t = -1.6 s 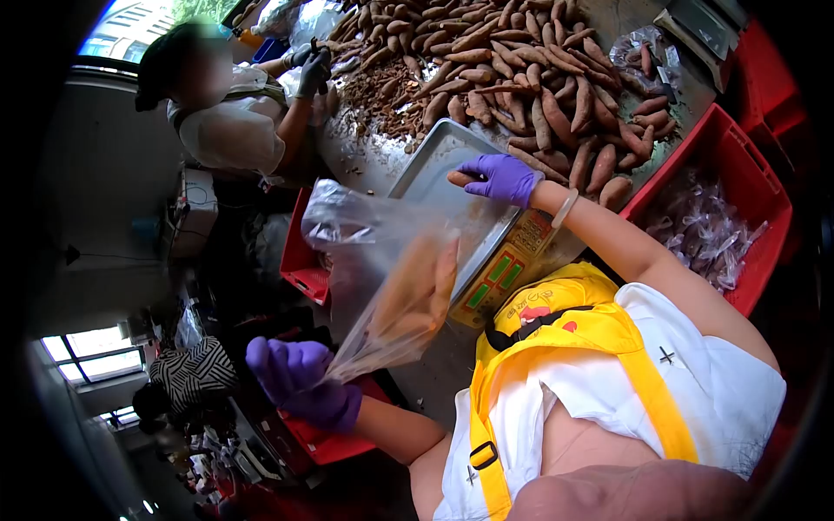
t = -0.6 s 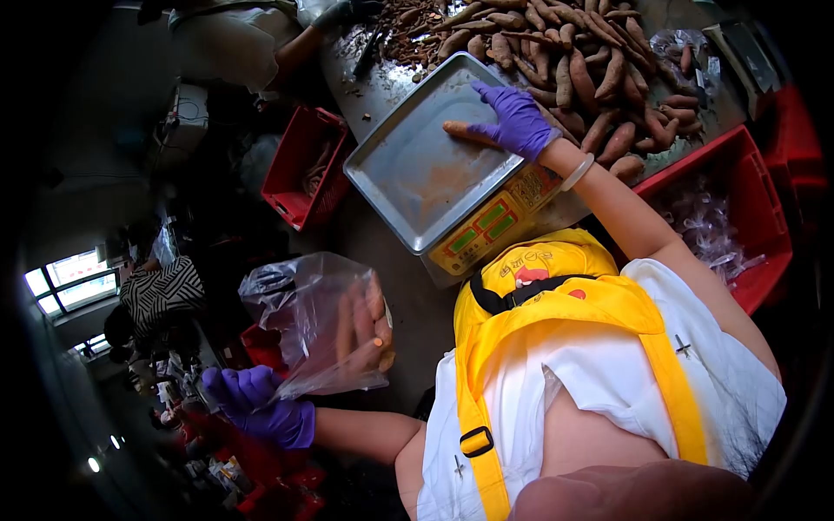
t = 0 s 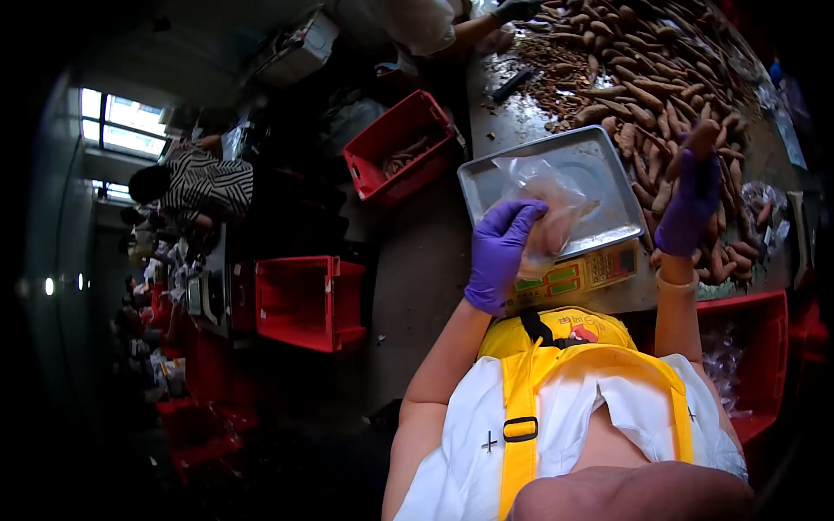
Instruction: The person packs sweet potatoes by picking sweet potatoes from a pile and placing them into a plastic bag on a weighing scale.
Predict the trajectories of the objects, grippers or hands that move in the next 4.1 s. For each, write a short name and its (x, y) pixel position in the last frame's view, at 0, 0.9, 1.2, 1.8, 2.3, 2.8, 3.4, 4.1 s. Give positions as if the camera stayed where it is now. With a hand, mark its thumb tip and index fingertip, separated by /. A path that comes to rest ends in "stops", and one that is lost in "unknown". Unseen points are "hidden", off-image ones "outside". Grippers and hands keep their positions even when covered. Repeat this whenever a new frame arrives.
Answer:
clear plastic bag of sweet potatoes: (543, 212) (548, 187) (544, 193) (523, 216) stops
left hand: (533, 213)/(538, 206) (535, 262)/(493, 228) (486, 321)/(441, 300) (410, 449)/(379, 438) (480, 355)/(454, 339) (503, 313)/(486, 290) (311, 172)/(272, 156) (290, 124)/(263, 118)
right hand: (683, 152)/(692, 136) (556, 109)/(533, 83) (559, 112)/(536, 93) (461, 235)/(433, 204) (552, 157)/(531, 135) (603, 145)/(587, 121) (652, 173)/(642, 150) (681, 183)/(672, 162)

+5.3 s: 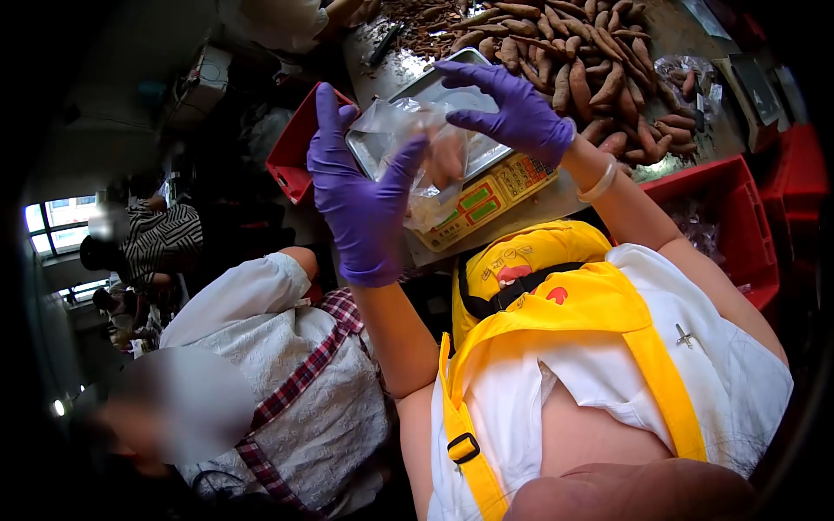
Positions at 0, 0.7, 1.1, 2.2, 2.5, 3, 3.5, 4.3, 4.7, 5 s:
clear plastic bag of sweet potatoes: (420, 154) (438, 148) (463, 145) (455, 164) (453, 157) (448, 149) (391, 212) (323, 306) (299, 284) (337, 224)
tapered reddish sweet potato: hidden hidden hidden hidden (485, 129) (481, 121) (494, 61) (473, 129) (473, 129) (464, 127)
left hand: (425, 137)/(329, 94) (342, 156)/(359, 150) (391, 176)/(393, 146) (376, 185)/(406, 169) (371, 167)/(396, 147) (363, 156)/(386, 129) (214, 268)/(280, 182) (211, 366)/(221, 319) (192, 372)/(193, 314) (170, 300)/(200, 205)
right hand: (451, 119)/(442, 69) (515, 76)/(498, 71) (456, 185)/(433, 175) (494, 155)/(482, 146) (492, 139)/(488, 120) (480, 124)/(472, 113) (511, 39)/(494, 34) (504, 100)/(497, 88) (497, 109)/(488, 97) (463, 140)/(460, 114)

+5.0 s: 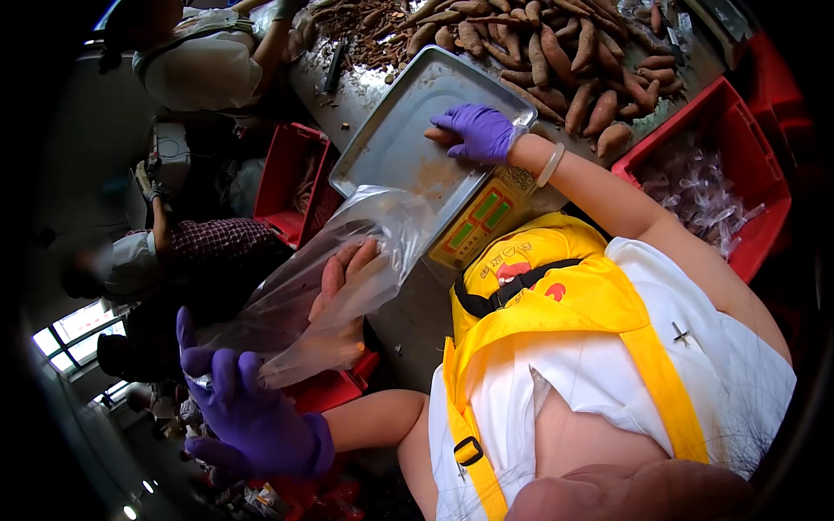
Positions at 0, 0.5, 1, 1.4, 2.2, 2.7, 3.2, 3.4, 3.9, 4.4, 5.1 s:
clear plastic bag of sweet potatoes: (341, 287) (416, 135) (393, 182) (417, 158) (368, 259) (353, 384) (343, 363) (360, 316) (362, 188) (375, 219) (430, 167)
tapered reddish sweet potato: (446, 134) (520, 22) (427, 167) hidden hidden hidden hidden hidden hidden hidden hidden
short pointed sweet potato: hidden hidden hidden hidden (462, 90) (444, 124) (444, 124) (434, 129) outside hidden hidden
left hand: (191, 454)/(183, 324) (333, 233)/(345, 187) (359, 245)/(330, 221) (383, 196)/(315, 180) (201, 410)/(169, 324) (275, 461)/(259, 430) (261, 478)/(226, 428) (225, 442)/(178, 356) (397, 253)/(342, 212) (346, 313)/(296, 312) (388, 198)/(382, 191)
right hand: (449, 149)/(437, 121) (526, 42)/(495, 6) (444, 153)/(420, 147) (406, 176)/(395, 165) (453, 92)/(460, 84) (469, 73)/(464, 64) (459, 116)/(450, 93) (441, 139)/(439, 123) outside (274, 49)/(238, 18) (465, 154)/(451, 155)

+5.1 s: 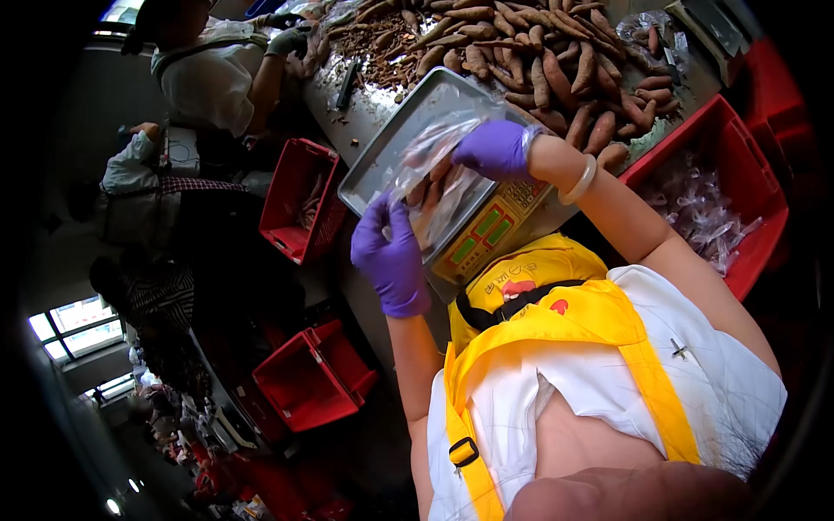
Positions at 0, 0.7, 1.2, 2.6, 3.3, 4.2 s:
clear plastic bag of sweet potatoes: (437, 176) (427, 196) (418, 192) (327, 337) (433, 159) (472, 190)
slim brown sweet potato: hidden hidden (406, 194) (458, 132) (483, 81) (603, 32)
left hand: (396, 204)/(390, 198) (356, 303)/(373, 241) (356, 270)/(354, 225) (225, 472)/(203, 392) (317, 254)/(329, 195) (376, 255)/(381, 210)
right hand: (469, 167)/(456, 168) (447, 187)/(442, 175) (417, 208)/(400, 195) (467, 113)/(461, 85) (481, 83)/(471, 79) (609, 44)/(599, 23)

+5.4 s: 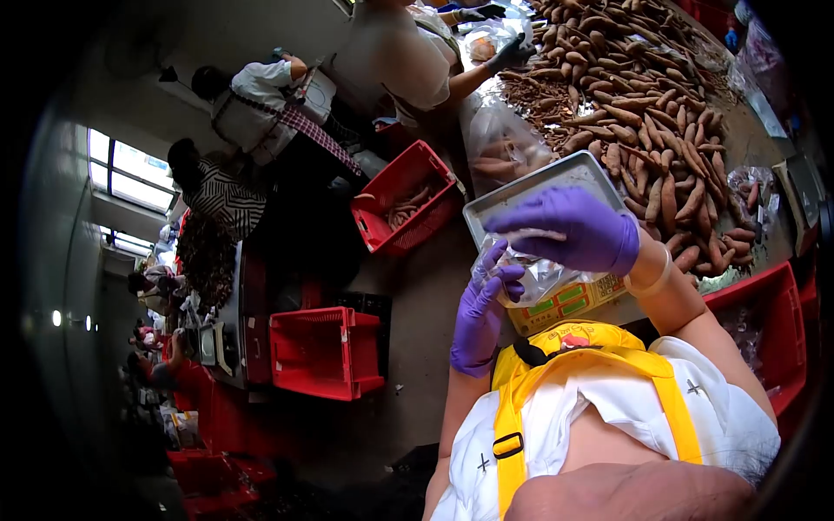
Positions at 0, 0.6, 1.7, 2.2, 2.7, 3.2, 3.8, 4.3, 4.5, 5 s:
clear plastic bag of sweet potatoes: (532, 271) (552, 241) (559, 246) (558, 248) (558, 252) (507, 266) (379, 346) (398, 332) (409, 331) (399, 349)
small reddish sweet potato: hidden (589, 238) (584, 258) (579, 264) (564, 265) (587, 199) (578, 220) (577, 221) (570, 211) hidden
left hand: (497, 280)/(502, 244) (487, 266)/(493, 231) (502, 264)/(503, 228) (512, 277)/(516, 237) (518, 278)/(523, 242) (348, 328)/(372, 249) (277, 385)/(280, 354) (275, 369)/(286, 333) (288, 364)/(299, 331) (304, 388)/(312, 356)
right hand: (524, 250)/(500, 234) (592, 239)/(590, 236) (581, 260)/(564, 220) (584, 263)/(581, 265) (578, 273)/(575, 251) (585, 208)/(582, 189) (628, 185)/(635, 167) (588, 224)/(592, 196) (573, 218)/(572, 194) (473, 122)/(482, 69)

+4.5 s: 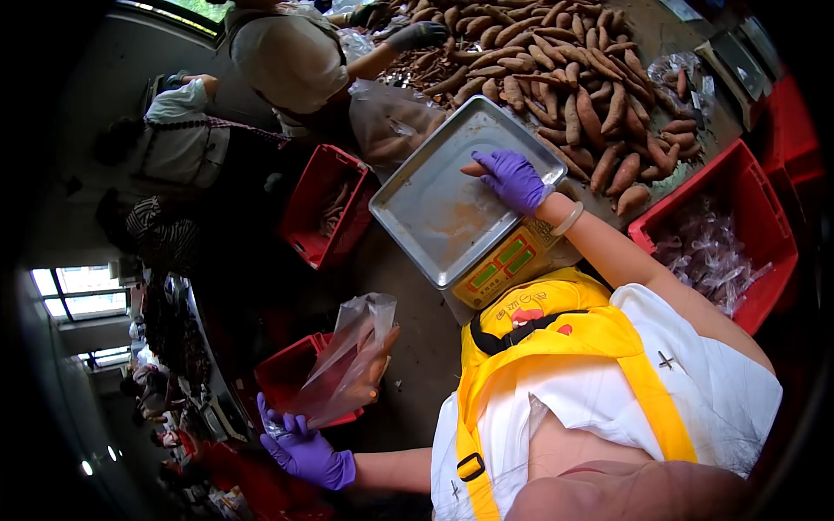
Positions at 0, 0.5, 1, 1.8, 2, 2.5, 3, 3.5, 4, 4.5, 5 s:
clear plastic bag of sweet potatoes: (354, 358) (352, 379) (391, 343) (480, 191) (478, 188) (465, 211) (401, 329) (348, 347) (369, 309) (486, 202) (461, 214)
plump orange-red sweet potato: hidden hidden hidden (506, 199) (503, 203) (486, 188) (489, 164) (504, 164) (498, 164) (523, 124) (485, 213)
left hand: (260, 436)/(257, 400) (285, 450)/(280, 416) (259, 461)/(258, 321) (419, 254)/(405, 205) (430, 247)/(414, 199) (393, 271)/(391, 221) (276, 420)/(265, 344) (248, 434)/(239, 385) (222, 383)/(223, 322) (366, 240)/(371, 189) (371, 266)/(396, 224)
right hand: (481, 175)/(471, 151) (299, 139)/(282, 77) (407, 339)/(363, 346) (512, 173)/(503, 172) (490, 192)/(477, 195) (496, 178)/(477, 174) (485, 166)/(486, 143) (544, 118)/(541, 104) (516, 160)/(511, 137) (528, 144)/(515, 130) (495, 194)/(484, 187)

